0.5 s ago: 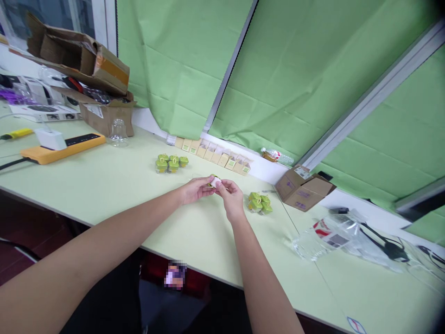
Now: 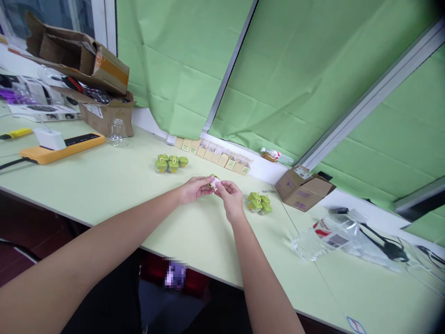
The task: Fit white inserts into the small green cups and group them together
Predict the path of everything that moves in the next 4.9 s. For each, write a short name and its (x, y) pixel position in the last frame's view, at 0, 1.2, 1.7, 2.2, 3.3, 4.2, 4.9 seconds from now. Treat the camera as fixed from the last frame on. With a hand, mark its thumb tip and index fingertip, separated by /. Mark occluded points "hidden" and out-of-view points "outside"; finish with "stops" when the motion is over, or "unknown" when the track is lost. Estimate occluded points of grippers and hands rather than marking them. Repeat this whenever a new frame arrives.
small green cup with white insert: (215, 184) (213, 183) (213, 182) (214, 185) (221, 191) (229, 186) (214, 190)
small clear plastic cap: hidden hidden hidden hidden hidden (197, 177) (207, 193)
left hand: (215, 178)/(217, 181) (213, 175)/(215, 181) (213, 174)/(216, 180) (215, 177)/(217, 182) (221, 193)/(220, 184) (202, 182)/(199, 167) (212, 205)/(213, 194)
right hand: (218, 184)/(220, 183) (218, 183)/(219, 183) (220, 183)/(220, 185) (219, 187)/(217, 188) (224, 185)/(224, 188) (235, 182)/(234, 186) (220, 185)/(217, 185)

